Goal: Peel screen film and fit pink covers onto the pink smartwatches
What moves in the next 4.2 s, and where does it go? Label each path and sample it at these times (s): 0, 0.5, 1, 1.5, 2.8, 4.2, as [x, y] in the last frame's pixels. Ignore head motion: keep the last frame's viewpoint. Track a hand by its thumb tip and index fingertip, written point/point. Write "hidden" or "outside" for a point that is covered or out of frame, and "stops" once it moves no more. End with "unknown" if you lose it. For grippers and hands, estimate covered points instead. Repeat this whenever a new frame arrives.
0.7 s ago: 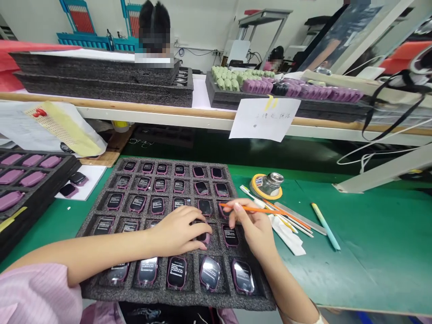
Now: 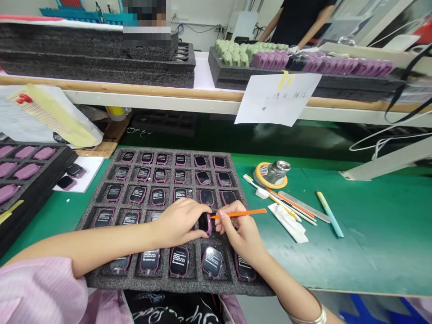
orange pry stick: [239, 213] [296, 220] [278, 217] [273, 218] [255, 259] [293, 260]
pink smartwatch: [245, 267] [245, 267] [245, 267] [245, 267] hidden [239, 258]
left hand: [208, 237]/[210, 215] [241, 248]/[241, 224] [237, 237]/[239, 226] [236, 238]/[238, 218] [216, 279]/[218, 248] [247, 282]/[247, 253]
right hand: [219, 212]/[220, 218] [272, 204]/[266, 207] [262, 210]/[253, 218] [253, 211]/[250, 221] [232, 250]/[229, 258] [269, 250]/[260, 255]

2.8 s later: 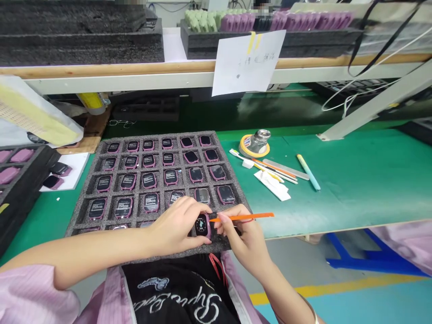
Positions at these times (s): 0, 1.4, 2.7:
orange pry stick: [242, 217] [273, 211] [183, 129]
left hand: [210, 242]/[210, 216] [238, 239]/[236, 215] [168, 150]/[167, 145]
right hand: [221, 214]/[219, 222] [252, 206]/[246, 214] [167, 128]/[168, 128]

